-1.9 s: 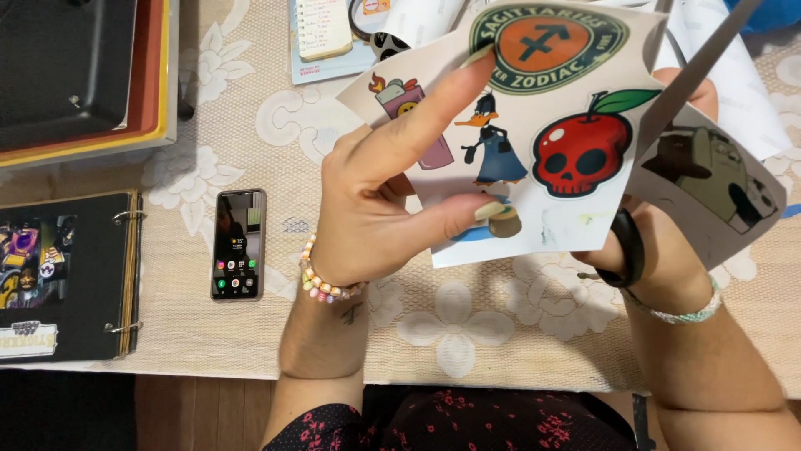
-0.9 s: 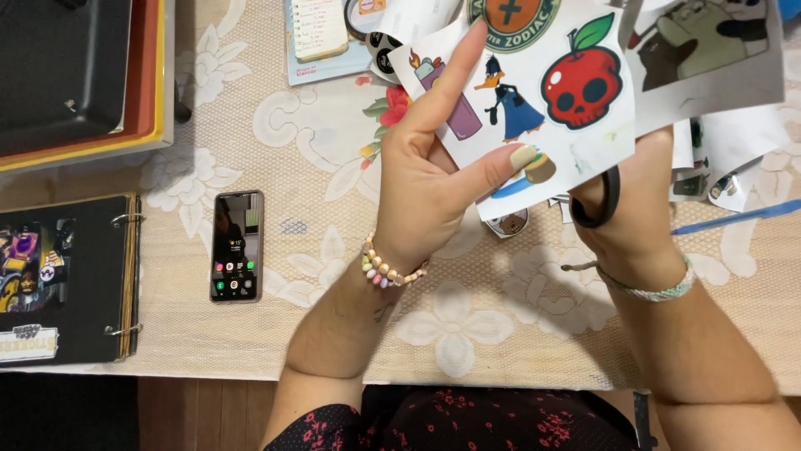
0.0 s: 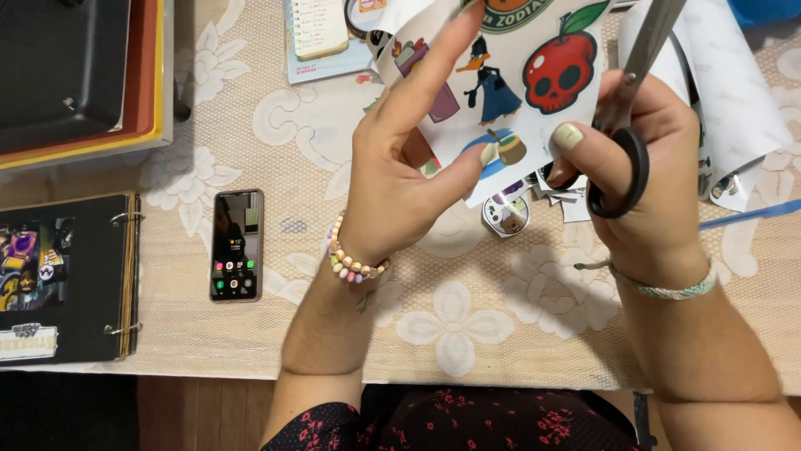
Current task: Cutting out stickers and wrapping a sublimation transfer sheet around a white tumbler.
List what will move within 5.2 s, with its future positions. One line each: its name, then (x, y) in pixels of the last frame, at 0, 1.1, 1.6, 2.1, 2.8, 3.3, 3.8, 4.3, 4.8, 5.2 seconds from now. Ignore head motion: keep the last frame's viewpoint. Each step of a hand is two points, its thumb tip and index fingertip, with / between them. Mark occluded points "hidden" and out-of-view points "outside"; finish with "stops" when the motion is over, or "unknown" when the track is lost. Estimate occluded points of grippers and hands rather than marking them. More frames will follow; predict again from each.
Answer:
black-handled scissors: (619, 113) (643, 129) (671, 121) (532, 187) (540, 188) (537, 185) (555, 185) (552, 186) (537, 172) (562, 220)
sticker sheet with zodiac sticker: (501, 81) (543, 98) (497, 70) (509, 85) (519, 87) (514, 85) (528, 99) (528, 98) (479, 102) (467, 127)
left hand: (495, 140)/(468, 21) (443, 130)/(512, 96) (467, 126)/(467, 58) (446, 137)/(463, 89) (457, 163)/(469, 110) (451, 157)/(463, 104) (470, 175)/(483, 118) (474, 180)/(489, 121) (380, 133)/(399, 73) (391, 159)/(413, 71)
right hand: (561, 129)/(574, 109) (578, 146)/(604, 118) (598, 153)/(622, 112) (479, 226)/(502, 199) (484, 215)/(513, 213) (478, 209)/(504, 211) (496, 222)/(510, 196) (496, 218)/(509, 202) (491, 207)/(514, 192) (509, 213)/(518, 163)

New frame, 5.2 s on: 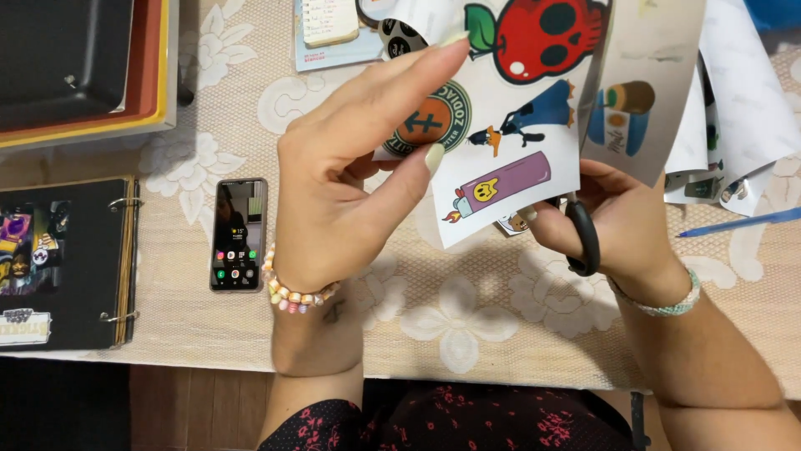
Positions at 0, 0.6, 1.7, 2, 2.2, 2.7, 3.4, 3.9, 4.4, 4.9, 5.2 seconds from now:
black-handled scissors: (581, 219) (585, 226) (603, 239) hidden hidden hidden (690, 114) (696, 123) (547, 193) (530, 210) (536, 204)
sticker sheet with zodiac sticker: (507, 119) (527, 119) (606, 115) (619, 116) (628, 120) (628, 114) (558, 89) (562, 132) (423, 63) (476, 77) (493, 82)
mate cup sticker piece: (638, 100) (660, 101) (763, 55) (767, 70) (778, 74) (778, 61) hidden hidden hidden hidden hidden
left hand: (421, 150)/(456, 57) (441, 151)/(466, 60) (542, 162)/(521, 58) (559, 172)/(539, 66) (564, 174)/(548, 72) (568, 176)/(550, 75) (515, 124)/(489, 47) (496, 165)/(549, 99) (423, 105)/(369, 31) (453, 115)/(427, 56) (469, 128)/(444, 70)
right hand: (527, 211)/(537, 160) (531, 209)/(538, 171) (581, 133)/(629, 70) (590, 110)/(627, 63) (599, 107)/(633, 72) (596, 105)/(620, 104) (617, 145)/(637, 108) (599, 139)/(658, 105) (514, 247)/(521, 201) (479, 256)/(509, 224) (485, 258)/(511, 224)

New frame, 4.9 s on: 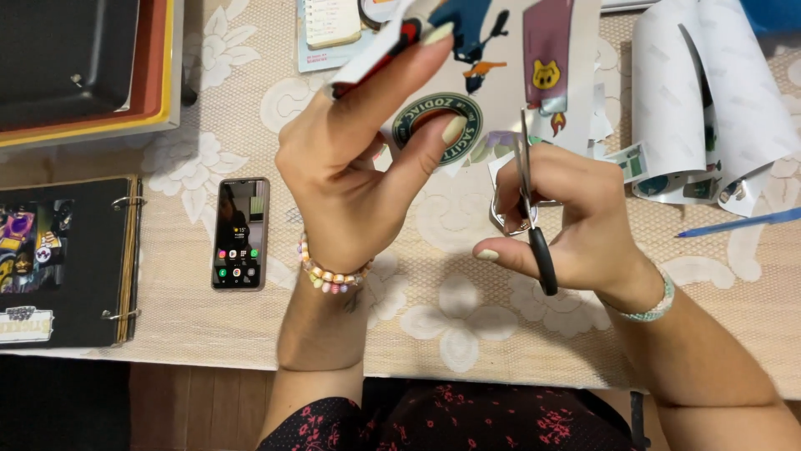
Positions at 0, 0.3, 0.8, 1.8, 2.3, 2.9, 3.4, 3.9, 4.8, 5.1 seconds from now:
black-handled scissors: (528, 207) (535, 201) (538, 190) (534, 178) (552, 174) (548, 147) (558, 150) (593, 165) (645, 107) (656, 120)
sticker sheet with zodiac sticker: (476, 75) (491, 80) (490, 83) (480, 85) (513, 94) (498, 81) (529, 93) (512, 82) (530, 98) (544, 83)
purple lighter sticker piece: hidden hidden hidden hidden hidden (578, 83) (585, 103) (574, 126) (553, 171) (553, 171)
left hand: (453, 113)/(427, 55) (469, 126)/(444, 68) (472, 129)/(448, 63) (467, 130)/(440, 54) (491, 145)/(480, 69) (512, 123)/(506, 38) (532, 133)/(538, 68) (505, 127)/(529, 44) (467, 97)/(496, 82) (481, 93)/(505, 78)
right hand: (478, 252)/(507, 221) (484, 254)/(510, 221) (489, 252)/(515, 217) (482, 244)/(513, 215) (491, 239)/(539, 219) (494, 173)/(516, 176) (516, 171)/(533, 176) (554, 190)/(555, 189) (587, 104)/(635, 77) (602, 108)/(645, 103)

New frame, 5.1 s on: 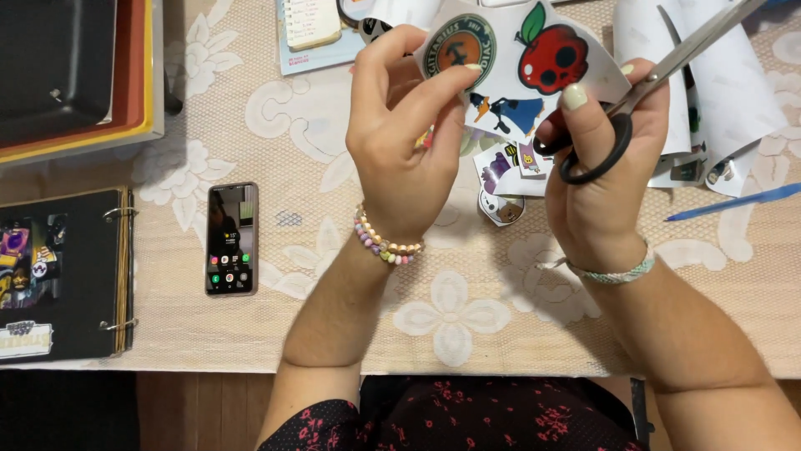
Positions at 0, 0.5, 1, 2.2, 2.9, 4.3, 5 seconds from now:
black-handled scissors: (628, 100) (631, 127) (609, 131) (521, 183) (529, 179) (539, 181) (543, 184)
sticker sheet with zodiac sticker: (513, 69) (546, 92) (528, 83) (524, 92) (526, 91) (541, 91) (545, 91)
left hand: (450, 82)/(470, 66) (478, 113)/(451, 74) (480, 105)/(477, 80) (488, 136)/(463, 86) (490, 138)/(466, 72) (503, 134)/(481, 72) (502, 134)/(485, 72)
right hand: (574, 91)/(617, 84) (567, 128)/(599, 127) (544, 138)/(566, 121) (481, 218)/(497, 167) (482, 219)/(496, 182) (493, 214)/(519, 212) (494, 220)/(522, 219)

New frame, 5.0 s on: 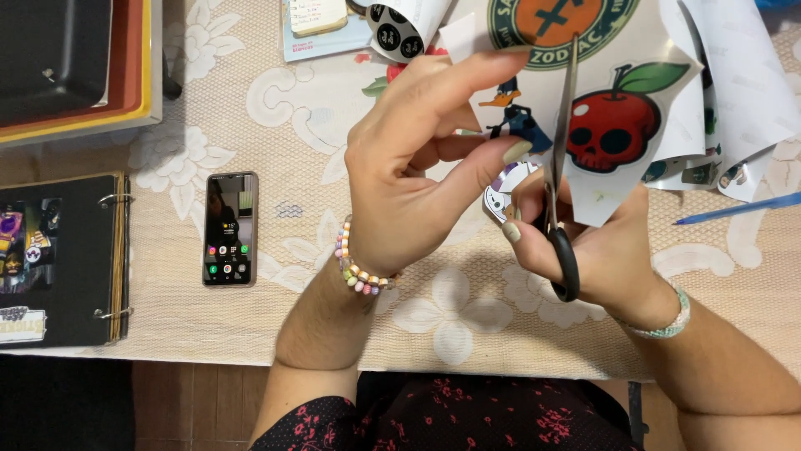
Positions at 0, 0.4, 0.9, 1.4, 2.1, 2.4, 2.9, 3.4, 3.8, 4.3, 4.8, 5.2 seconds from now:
black-handled scissors: (557, 185) (549, 190) (539, 188) (552, 185) (538, 202) (549, 206) (551, 205) (552, 197) (536, 211) (521, 225) (517, 229) (511, 229)
sticker sheet with zodiac sticker: (569, 88) (564, 89) (549, 96) (570, 103) (525, 136) (533, 128) (542, 117) (544, 107) (511, 139) (474, 192) stops
red skull apple sticker piece: hidden hidden hidden hidden hidden hidden (622, 123) (632, 92) (556, 126) (505, 165) (507, 173) (504, 172)
left hand: (519, 132)/(507, 65) (509, 134)/(502, 67) (497, 145)/(490, 75) (514, 150)/(508, 80) (471, 107)/(402, 55) (479, 114)/(411, 60) (492, 123)/(429, 64) (502, 122)/(448, 63) (497, 168)/(489, 130) (472, 180)/(473, 188) (472, 182)/(469, 186) (463, 178)/(459, 186)
right hand: (504, 221)/(533, 221) (501, 226)/(526, 230) (498, 234)/(520, 233) (500, 229)/(527, 217) (490, 234)/(511, 225) (500, 231)/(508, 199) (507, 214)/(528, 220) (501, 204)/(529, 212) (504, 216)/(514, 214) (508, 245)/(513, 248) (502, 249)/(503, 243) (493, 246)/(496, 240)

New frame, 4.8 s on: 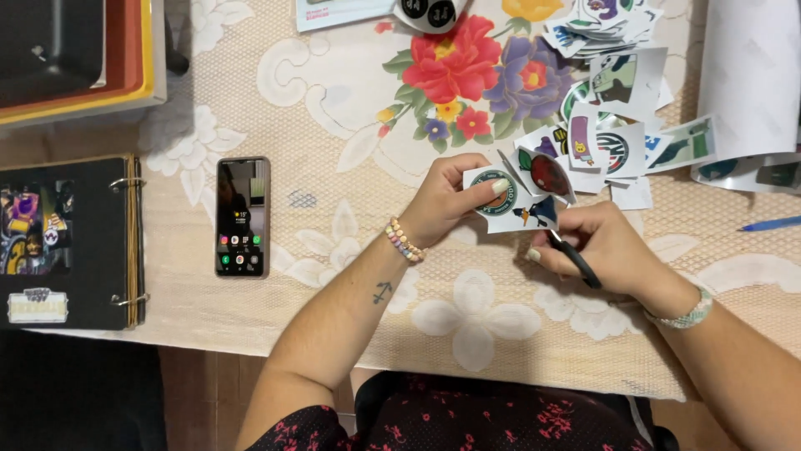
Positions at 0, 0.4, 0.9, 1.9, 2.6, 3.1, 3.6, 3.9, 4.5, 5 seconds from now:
black-handled scissors: (553, 233) (546, 234) (536, 219) (591, 190) outside (595, 252) (598, 242) (605, 238) (620, 238) (630, 244)
sticker sheet with zodiac sticker: (507, 200) (504, 198) (491, 190) (486, 168) (606, 183) (585, 170) (585, 175) (585, 180) (608, 180) (619, 183)
red skull apple sticker piece: (548, 173) (545, 173) (536, 162) (550, 164) hidden hidden hidden hidden hidden hidden
left hand: (507, 182)/(503, 185) (497, 179)/(491, 187) (487, 173)/(481, 180) (497, 171)/(487, 160) (612, 186)/(600, 192) (596, 173)/(591, 156) (588, 185)/(578, 164) (585, 186)/(581, 162) (606, 190)/(592, 194) (612, 201)/(604, 198)
right hand: (535, 254)/(536, 247) (525, 252)/(529, 244) (520, 242)/(524, 237) (540, 226)/(562, 206) (698, 165)/(756, 144) (539, 272)/(571, 268) (540, 259)/(570, 259) (548, 258)/(574, 257) (565, 262)/(590, 263) (575, 269)/(600, 273)

